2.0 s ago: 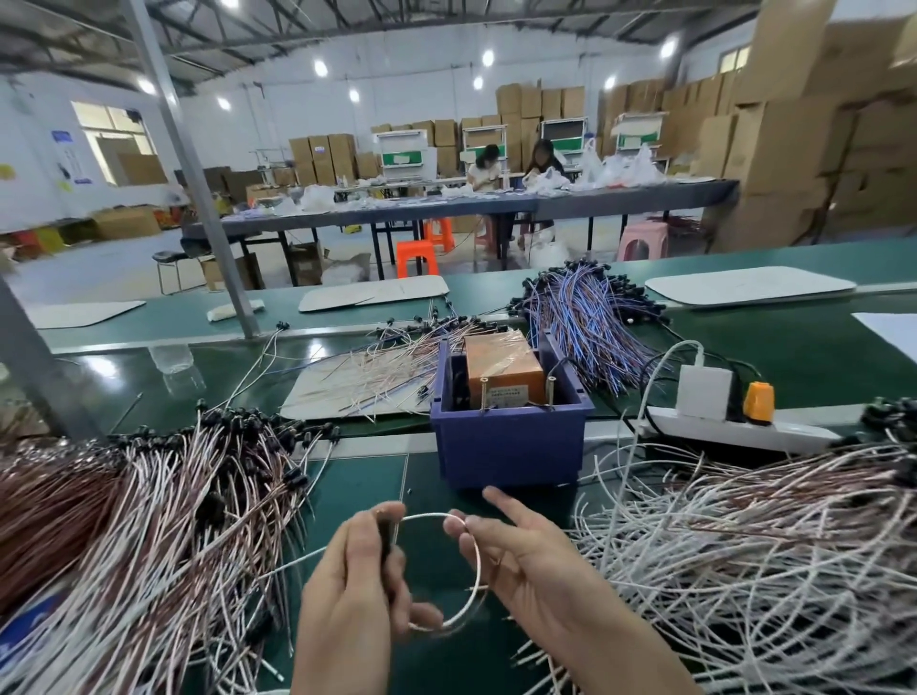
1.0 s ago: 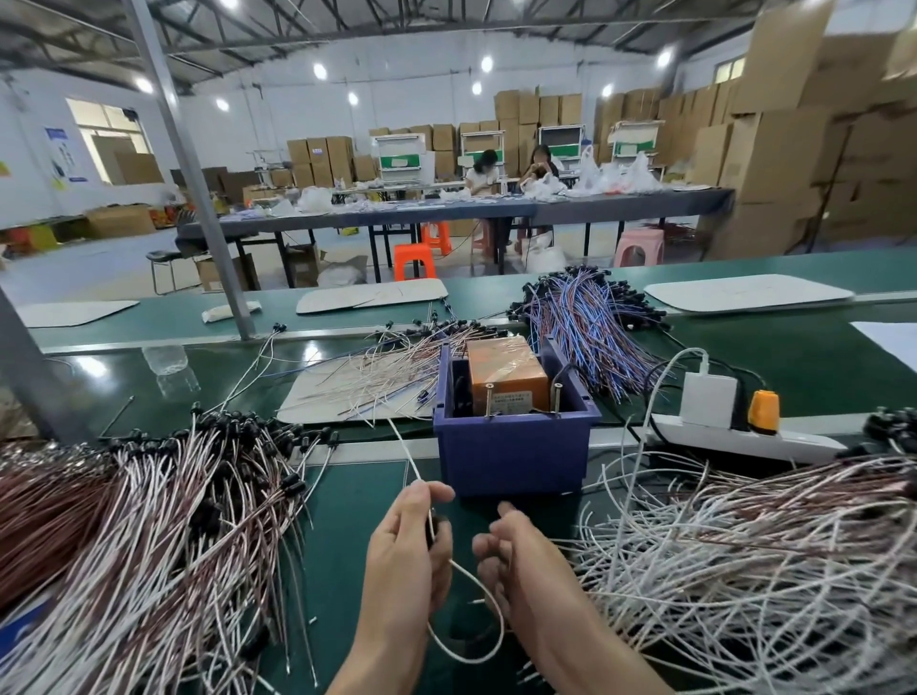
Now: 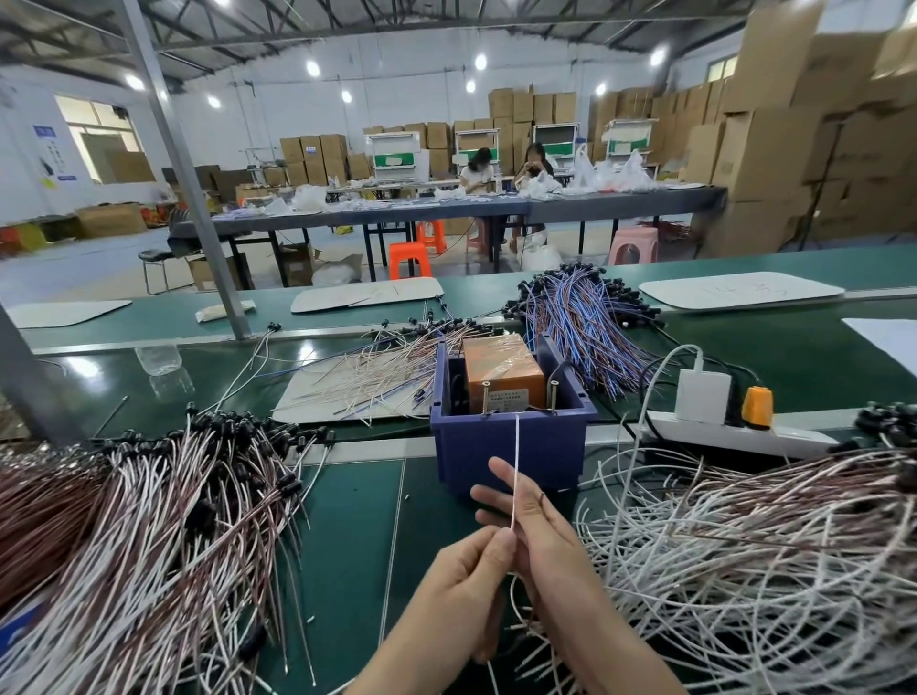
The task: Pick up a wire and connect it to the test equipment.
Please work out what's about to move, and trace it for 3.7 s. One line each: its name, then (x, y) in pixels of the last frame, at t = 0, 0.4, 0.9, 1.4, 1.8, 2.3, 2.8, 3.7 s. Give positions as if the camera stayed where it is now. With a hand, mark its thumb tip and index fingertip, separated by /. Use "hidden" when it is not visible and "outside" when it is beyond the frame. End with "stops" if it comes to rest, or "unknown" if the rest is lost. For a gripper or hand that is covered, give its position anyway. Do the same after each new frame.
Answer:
white and brown wire with indicator lamp: (513, 537) (520, 534) (463, 492) (497, 553) (526, 564) (533, 560) (533, 557) (520, 551)
left hand: (506, 530)/(530, 556) (520, 533)/(548, 542) (463, 496)/(490, 493) (459, 476)/(459, 440) (499, 510)/(493, 454) (502, 513)/(500, 459) (501, 511)/(493, 458) (505, 510)/(502, 460)
right hand: (520, 480)/(484, 461) (522, 475)/(482, 457) (478, 505)/(451, 492) (534, 473)/(550, 443) (565, 464)/(570, 452) (552, 459)/(552, 445) (564, 449)/(567, 433) (547, 445)/(548, 429)

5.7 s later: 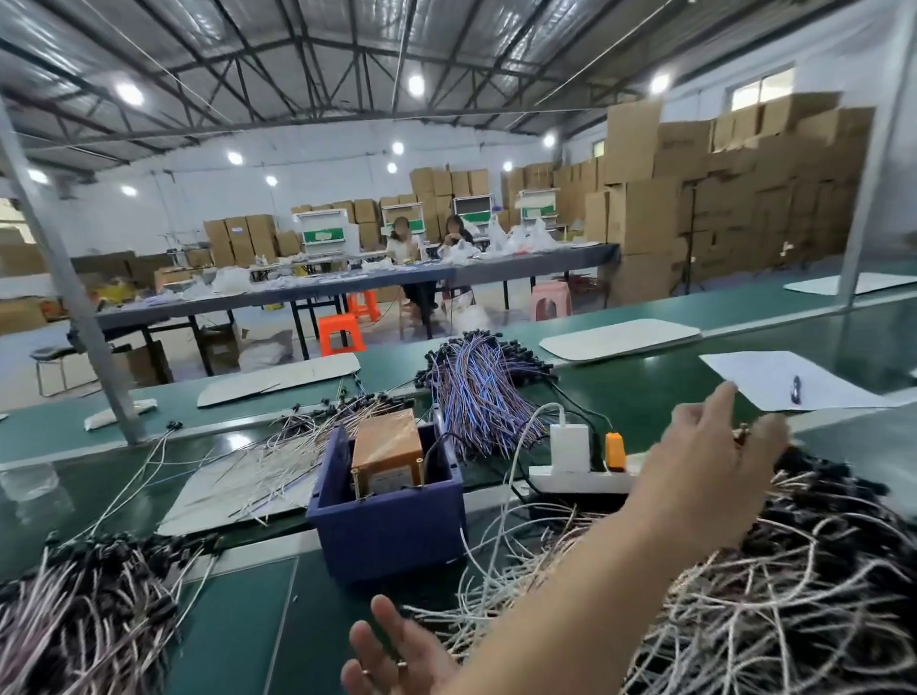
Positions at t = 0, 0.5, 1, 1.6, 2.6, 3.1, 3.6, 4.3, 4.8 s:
white and brown wire with indicator lamp: hidden hidden hidden (154, 619) outside (355, 638) (355, 597) (389, 601) (392, 600)
white and brown wire with indicator lamp: hidden hidden hidden (176, 684) outside outside stops

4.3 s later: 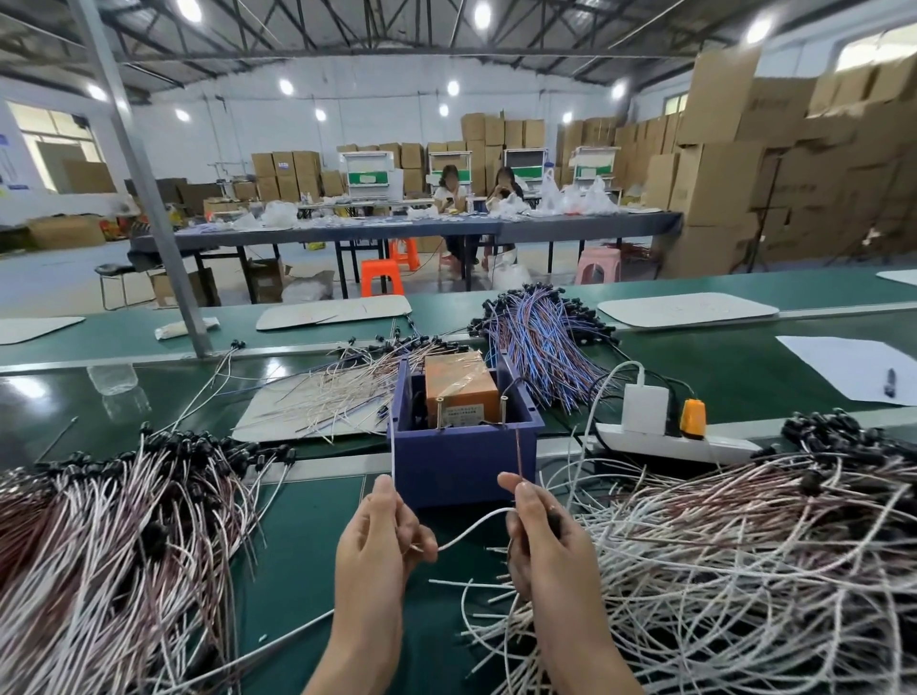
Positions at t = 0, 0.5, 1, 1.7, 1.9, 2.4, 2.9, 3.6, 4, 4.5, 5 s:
white and brown wire with indicator lamp: (476, 526) (474, 526) (485, 549) (478, 541) (479, 540) (483, 544) (482, 545) (543, 499) hidden hidden hidden
white and brown wire with indicator lamp: (287, 638) (287, 638) (287, 638) (287, 638) (287, 638) (287, 638) (287, 638) (287, 638) (287, 638) (316, 611) (331, 557)
left hand: (386, 478)/(405, 522) (398, 489)/(411, 498) (419, 508)/(424, 485) (429, 493)/(432, 467) (432, 495)/(436, 467) (439, 496)/(445, 465) (437, 497)/(444, 466) (367, 488)/(349, 460) (404, 513)/(376, 473) (365, 555)/(356, 549) (449, 514)/(445, 516)
right hand: (523, 481)/(497, 477) (534, 462)/(527, 457) (542, 459)/(539, 455) (517, 441)/(511, 444) (510, 445)/(505, 447) (512, 446)/(500, 455) (510, 445)/(500, 452) (713, 405)/(695, 408) (763, 383)/(800, 358) (484, 507)/(471, 473) (475, 518)/(459, 491)

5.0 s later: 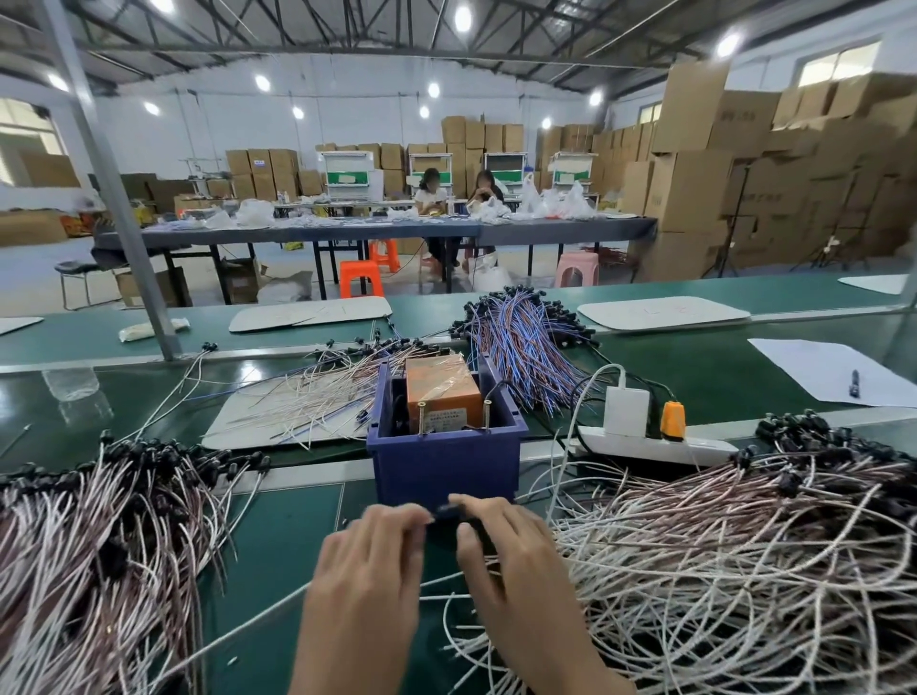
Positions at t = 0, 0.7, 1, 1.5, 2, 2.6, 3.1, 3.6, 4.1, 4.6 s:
white and brown wire with indicator lamp: (304, 590) (430, 539) (437, 550) (449, 503) (424, 537) (459, 584) (462, 573) stops
left hand: (432, 524)/(428, 526) (405, 532)/(399, 528) (426, 540)/(423, 534) (367, 498)/(397, 496) (330, 495)/(360, 475) (405, 515)/(419, 489) (423, 541)/(428, 495) (428, 535)/(437, 493) (432, 535)/(445, 501) (432, 534)/(444, 498)
right hand: (459, 527)/(441, 499) (528, 488)/(506, 475) (432, 540)/(415, 523) (469, 518)/(451, 505) (461, 520)/(448, 517) (527, 447)/(521, 455) (495, 446)/(492, 455) (490, 437)/(487, 447) stops

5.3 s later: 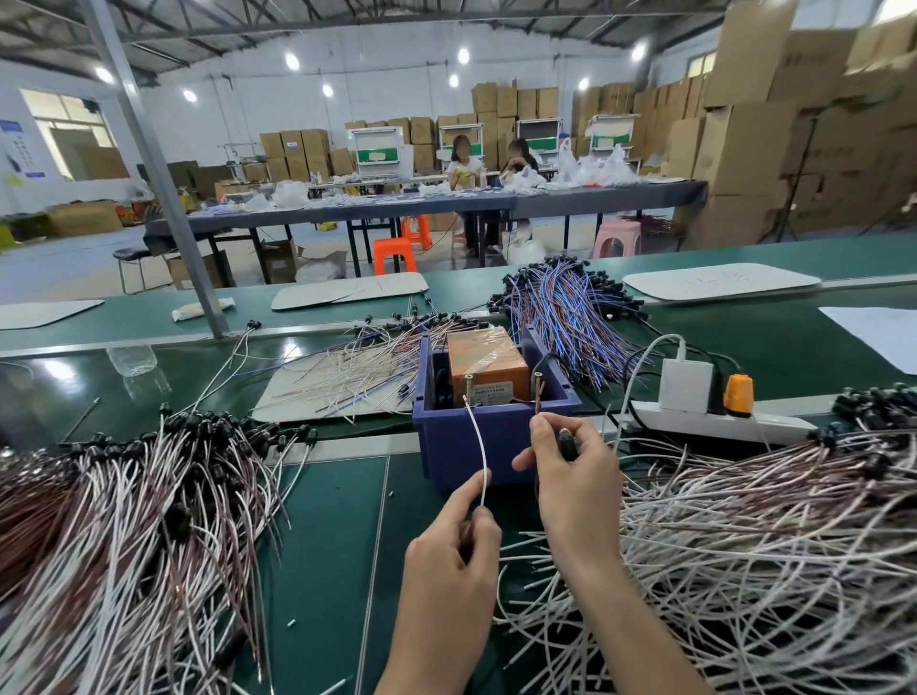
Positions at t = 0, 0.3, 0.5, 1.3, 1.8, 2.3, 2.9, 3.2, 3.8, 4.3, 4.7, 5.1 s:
white and brown wire with indicator lamp: (517, 556) (518, 556) (518, 557) (518, 556) (519, 558) (518, 558) (525, 553) (524, 554) (576, 603) (717, 510) hidden hidden
left hand: (484, 509)/(501, 473) (484, 508)/(500, 470) (483, 507)/(499, 469) (476, 507)/(483, 466) (484, 505)/(497, 467) (485, 507)/(498, 469) (484, 507)/(497, 467) (483, 507)/(498, 470) (476, 498)/(502, 491) (538, 512)/(557, 515) (418, 506)/(423, 495) (268, 559)/(257, 552)
right hand: (541, 414)/(535, 425) (541, 413)/(535, 423) (543, 412)/(537, 422) (540, 411)/(534, 422) (541, 413)/(535, 422) (543, 413)/(535, 422) (555, 412)/(537, 429) (556, 412)/(541, 420) (731, 385)/(680, 390) outside outside (514, 527)/(501, 493)

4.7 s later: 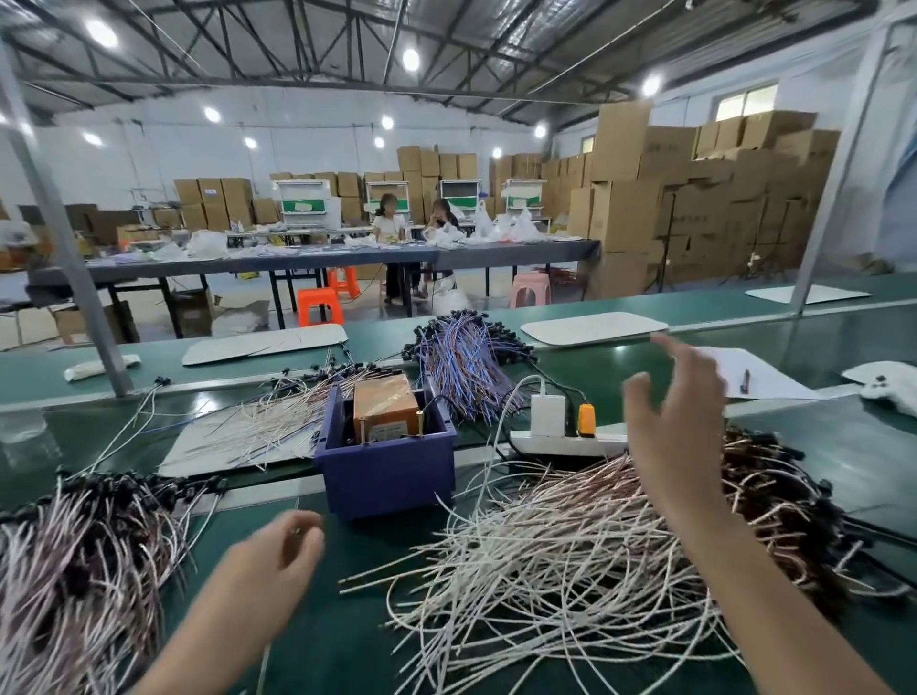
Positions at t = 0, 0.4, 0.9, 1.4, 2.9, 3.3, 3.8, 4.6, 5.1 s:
white and brown wire with indicator lamp: hidden hidden hidden hidden (427, 578) (397, 529) (417, 503) (403, 530) (390, 515)
left hand: (314, 530)/(321, 522) (172, 599)/(160, 596) (204, 535)/(188, 540) (172, 530)/(175, 515) (415, 593)/(419, 595) (383, 527)/(389, 521) (307, 506)/(333, 505) (338, 492)/(356, 466) (323, 493)/(335, 485)
right hand: (637, 377)/(656, 342) (395, 537)/(385, 512) (399, 554)/(384, 537) (423, 541)/(403, 530) (497, 479)/(488, 476) (401, 538)/(386, 518) (428, 522)/(411, 510) (435, 501)/(424, 509) (443, 445)/(433, 453)

